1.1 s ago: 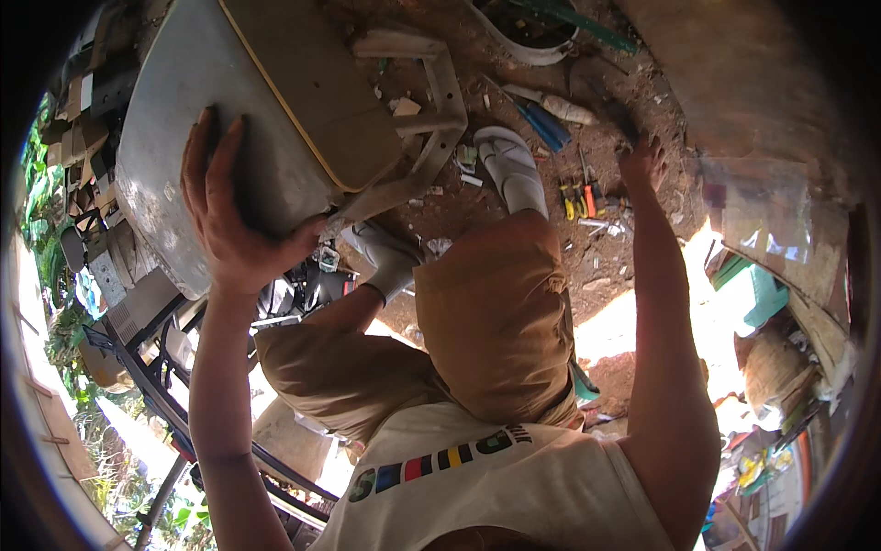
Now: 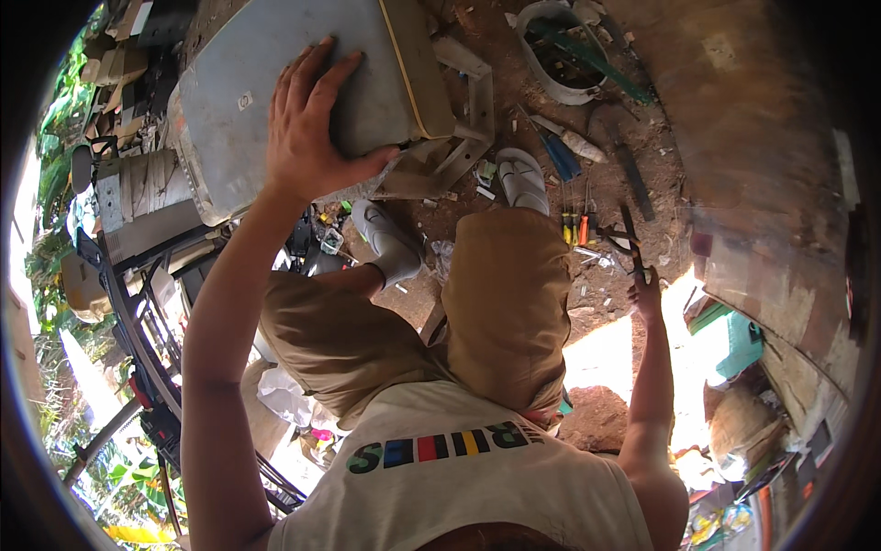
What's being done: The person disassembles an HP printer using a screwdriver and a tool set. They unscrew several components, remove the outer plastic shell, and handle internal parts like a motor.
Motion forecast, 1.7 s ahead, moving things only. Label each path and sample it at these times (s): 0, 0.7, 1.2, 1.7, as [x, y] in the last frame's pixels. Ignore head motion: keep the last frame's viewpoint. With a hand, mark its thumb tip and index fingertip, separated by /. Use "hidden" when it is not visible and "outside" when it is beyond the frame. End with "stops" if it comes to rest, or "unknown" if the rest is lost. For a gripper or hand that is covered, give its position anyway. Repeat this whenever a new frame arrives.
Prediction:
long flat metal blade with dark handle: [633, 244] [698, 234] [488, 140] [516, 131]
left hand: [388, 143]/[363, 53] [398, 122]/[367, 43] stops
right hand: [641, 272]/[635, 272] [653, 313]/[600, 259] [450, 224]/[469, 192] [474, 203]/[500, 167]

